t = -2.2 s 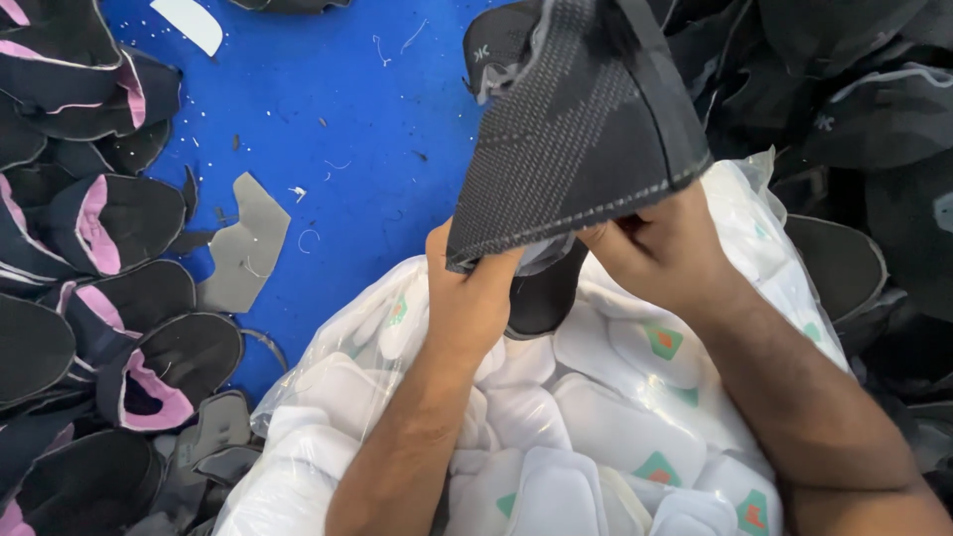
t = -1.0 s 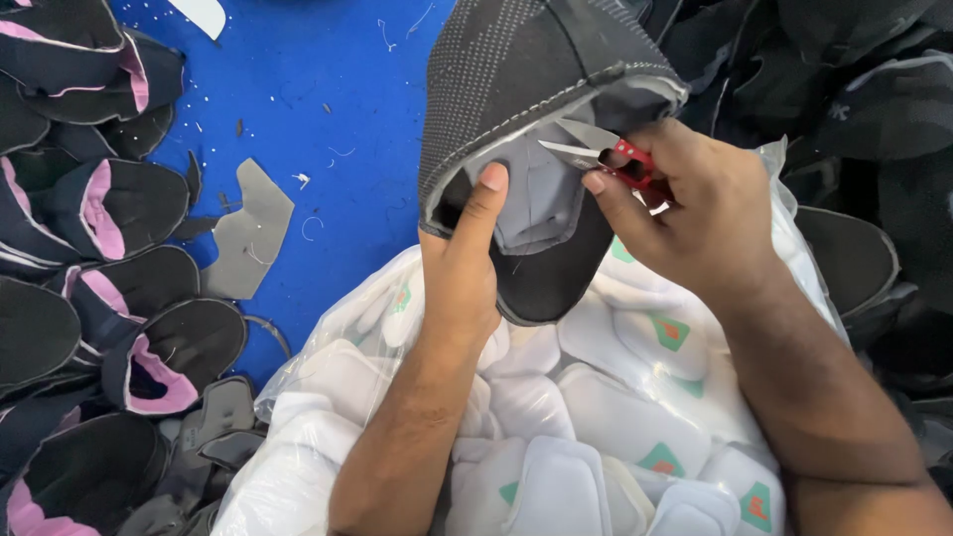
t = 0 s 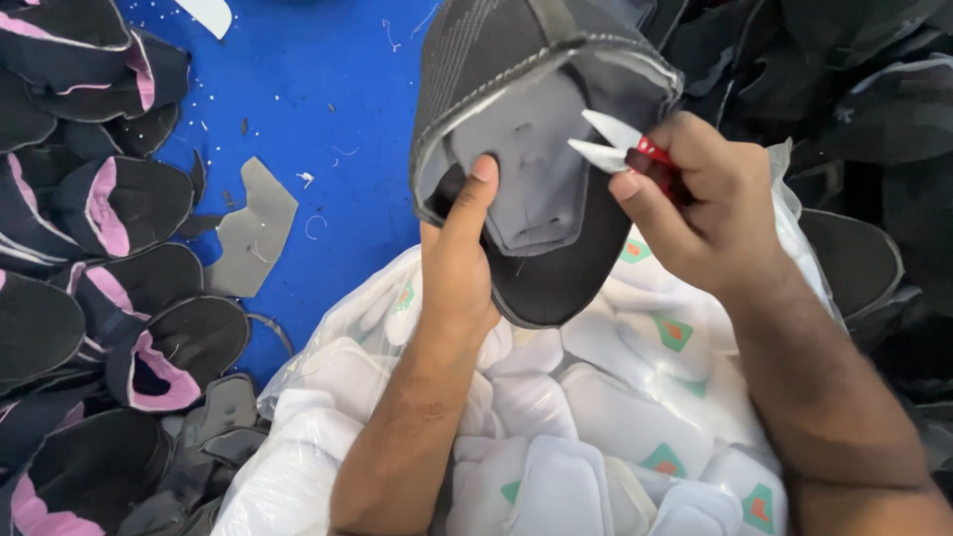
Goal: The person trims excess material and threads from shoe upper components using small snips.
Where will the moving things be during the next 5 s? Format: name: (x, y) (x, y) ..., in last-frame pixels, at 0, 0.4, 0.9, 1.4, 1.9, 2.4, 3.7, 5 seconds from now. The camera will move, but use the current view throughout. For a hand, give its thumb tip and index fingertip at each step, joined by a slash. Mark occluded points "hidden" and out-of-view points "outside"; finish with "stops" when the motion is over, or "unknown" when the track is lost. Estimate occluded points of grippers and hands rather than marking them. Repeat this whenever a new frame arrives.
red thread snips: (631, 152) (604, 170) (601, 170) (601, 172) (620, 159) (674, 215) outside (574, 133)
black knit shoe upper with grey lining: (533, 156) (548, 161) (562, 151) (553, 153) (543, 148) (536, 157) (695, 219) hidden
left hand: (491, 168)/(477, 123) (495, 164)/(498, 123) (514, 174)/(529, 157) (499, 172)/(510, 152) (483, 159)/(477, 120) (461, 150)/(509, 127) (526, 230)/(563, 206) (528, 193)/(532, 174)
right hand: (620, 176)/(652, 175) (589, 198)/(632, 171) (582, 198)/(625, 184) (580, 200)/(618, 188) (623, 180)/(643, 171) (633, 212)/(611, 211) outside/(893, 88) (580, 131)/(574, 138)

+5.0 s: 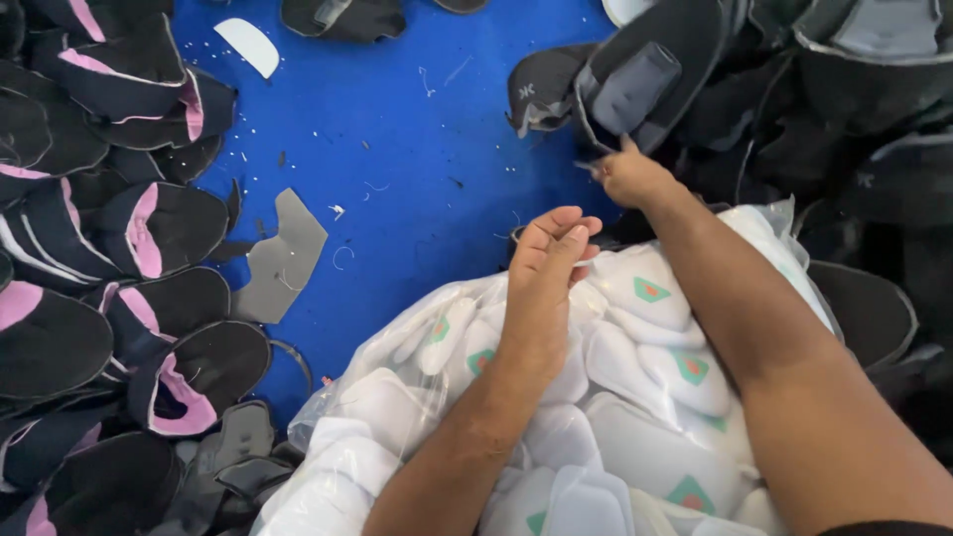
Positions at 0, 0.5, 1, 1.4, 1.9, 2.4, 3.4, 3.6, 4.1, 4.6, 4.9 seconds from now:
red thread snips: (596, 170) (917, 34) outside outside (880, 305) (798, 171) (707, 187) (694, 212) (686, 210) (675, 213) (702, 227)
black knit shoe upper with grey eyelet trim: hidden hidden (789, 167) (524, 177) (436, 221) (537, 225) (560, 135) (507, 116) (556, 129) (531, 149) (593, 157)
black knit shoe upper with grey tongue: (648, 77) (948, 48) outside (720, 371) (648, 267) (657, 203) (687, 234) (662, 192) (692, 239) (703, 122) (703, 122)
left hand: (577, 234)/(578, 215) (573, 219)/(570, 198) (688, 289)/(661, 207) (571, 212)/(606, 214) (478, 235)/(501, 199) (477, 323)/(537, 172) (495, 235)/(533, 182) (466, 232)/(498, 171) (500, 239)/(539, 184) (490, 227)/(511, 178) (532, 253)/(576, 203)
right hand: (602, 168)/(595, 175) (868, 9)/(815, 53) outside outside (824, 327)/(839, 328) (765, 147)/(774, 186) (719, 202)/(708, 193) (688, 235)/(702, 228) (675, 230)/(687, 228) (664, 235)/(679, 230) (661, 237)/(679, 213)

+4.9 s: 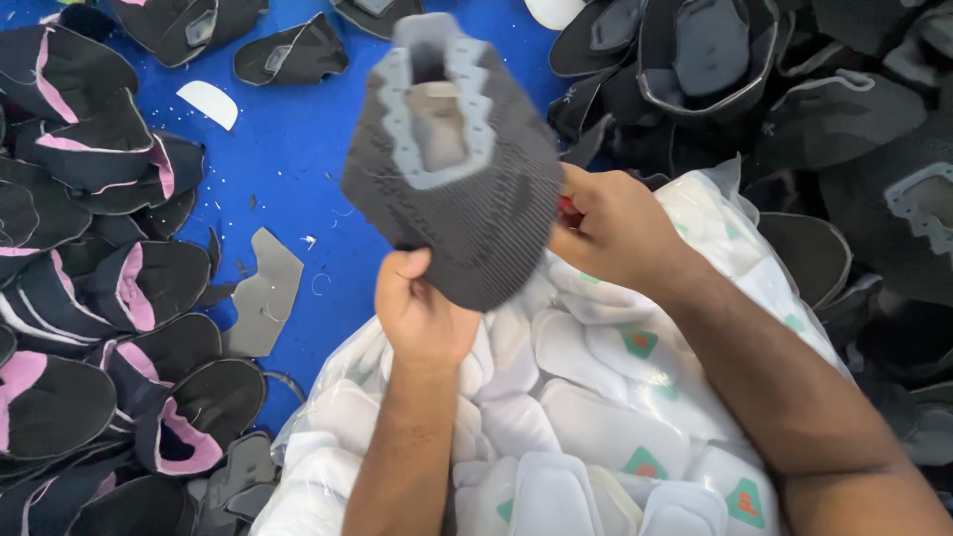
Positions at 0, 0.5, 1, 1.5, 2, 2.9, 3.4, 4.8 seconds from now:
red thread snips: (566, 208) (643, 122) (634, 142) (546, 207) (545, 204) (558, 210) (540, 218) (552, 239)
black knit shoe upper with grey eyelet trim: (450, 164) (474, 153) (472, 185) (389, 167) (408, 171) (409, 173) (419, 167) (467, 180)
left hand: (416, 254)/(444, 205) (495, 283)/(495, 246) (452, 246)/(435, 204) (422, 238)/(373, 192) (428, 242)/(390, 194) (427, 241)/(390, 192) (484, 247)/(448, 208) (480, 262)/(459, 205)
right hand: (530, 223)/(546, 200) (649, 118)/(628, 177) (579, 164)/(615, 171) (539, 224)/(559, 224) (535, 225)/(559, 217) (546, 234)/(574, 219) (525, 247)/(556, 216) (542, 266)/(572, 249)

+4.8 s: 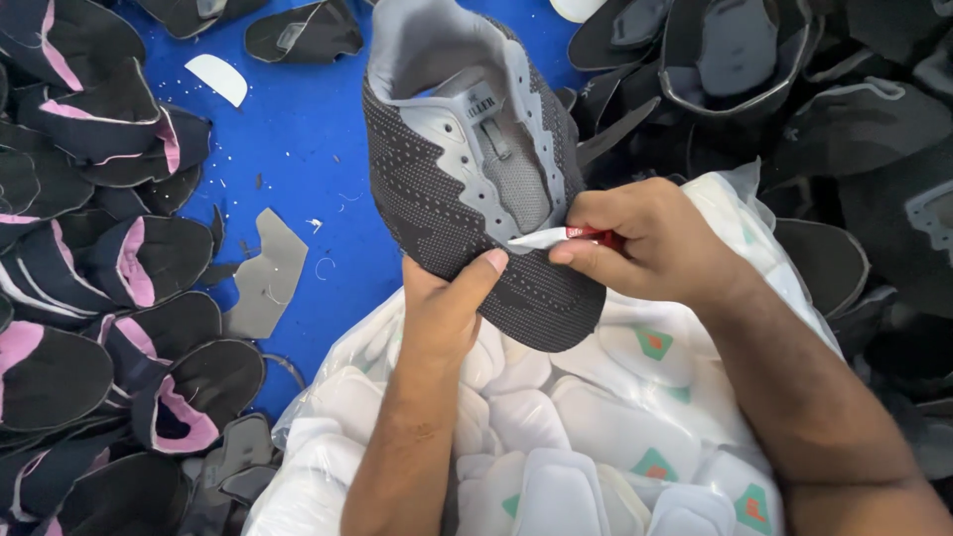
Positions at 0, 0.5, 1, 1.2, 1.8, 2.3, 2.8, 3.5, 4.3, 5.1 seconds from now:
red thread snips: (569, 235) (587, 245) (568, 191) (572, 211) (625, 213) (683, 125) (700, 136) (699, 152) (679, 151) (710, 151)
black knit shoe upper with grey eyelet trim: (484, 171) (457, 154) (484, 188) (491, 194) (509, 190) (488, 181) (530, 184) (530, 194) (512, 235) (564, 223)
left hand: (494, 256)/(474, 196) (488, 253)/(470, 198) (439, 217)/(442, 185) (447, 219)/(455, 192) (483, 231)/(487, 210) (424, 232)/(451, 187) (448, 238)/(474, 194) (426, 261)/(474, 202) (447, 244)/(483, 174) (514, 218)/(497, 191)
right hand: (558, 263)/(589, 246) (571, 242)/(584, 235) (560, 210)/(580, 197) (558, 235)/(583, 206) (573, 232)/(596, 178) (641, 134)/(634, 129) (671, 143)/(600, 160) (648, 172)/(612, 141) (612, 167)/(612, 132) (667, 162)/(656, 194)

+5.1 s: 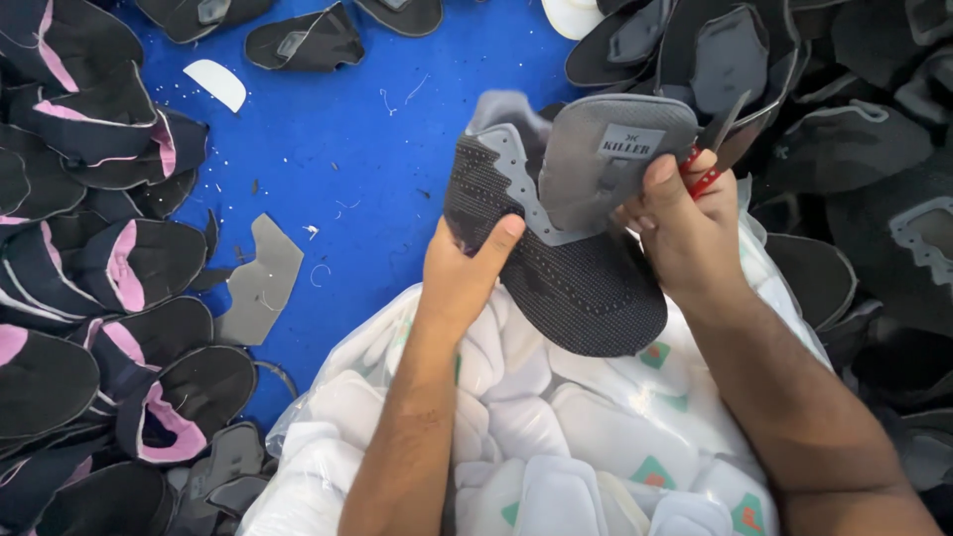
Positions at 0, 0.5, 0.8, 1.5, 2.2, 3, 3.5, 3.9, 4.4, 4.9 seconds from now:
red thread snips: (706, 156) (571, 207) (548, 227) (550, 229) (571, 218) (529, 238) (528, 242) (553, 226) (561, 224) (570, 237)
black knit shoe upper with grey eyelet trim: (563, 223) (528, 286) (506, 262) (511, 283) (517, 290) (508, 267) (512, 270) (512, 272) (514, 276) (523, 300)
left hand: (513, 217)/(496, 191) (495, 229)/(497, 207) (438, 211)/(457, 202) (450, 211)/(473, 209) (463, 211)/(494, 206) (420, 207)/(449, 189) (432, 209)/(463, 190) (435, 207)/(461, 185) (457, 210)/(477, 193) (466, 208)/(499, 198)
right hand: (665, 165)/(653, 196) (547, 233)/(541, 212) (543, 251)/(555, 229) (539, 256)/(553, 220) (558, 242)/(582, 245) (518, 264)/(559, 242) (518, 261)/(550, 249) (540, 251)/(563, 224) (547, 248)/(574, 218) (556, 263)/(599, 245)

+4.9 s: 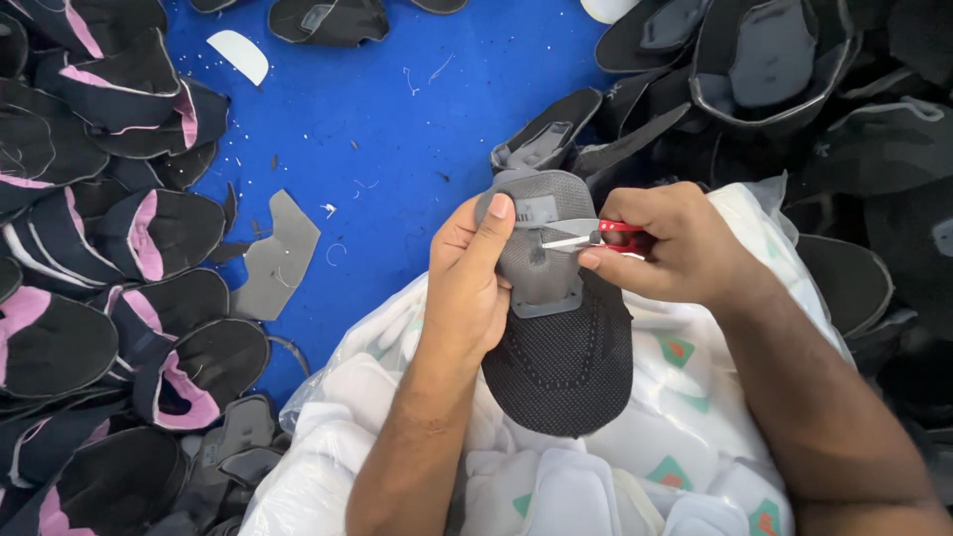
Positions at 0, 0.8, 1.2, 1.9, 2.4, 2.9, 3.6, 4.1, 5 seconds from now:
red thread snips: (602, 235) (610, 216) (608, 226) (601, 223) (600, 232) (595, 251) (645, 181) (722, 136) (624, 269)
black knit shoe upper with grey eyelet trim: (551, 298) (571, 276) (569, 286) (566, 284) (550, 276) (550, 292) (553, 276) (594, 203) (516, 145)
left hand: (497, 201)/(531, 191) (540, 230)/(529, 167) (541, 231)/(539, 182) (547, 236)/(547, 189) (501, 206)/(508, 160) (530, 221)/(541, 176) (507, 209)/(513, 164) (520, 209)/(483, 159) (535, 231)/(528, 163)
right hand: (586, 261)/(631, 245) (595, 240)/(626, 230) (594, 253)/(630, 244) (583, 251)/(630, 235) (586, 262)/(625, 233) (581, 277)/(626, 257) (614, 200)/(612, 166) (681, 151)/(674, 184) (617, 253)/(608, 234)

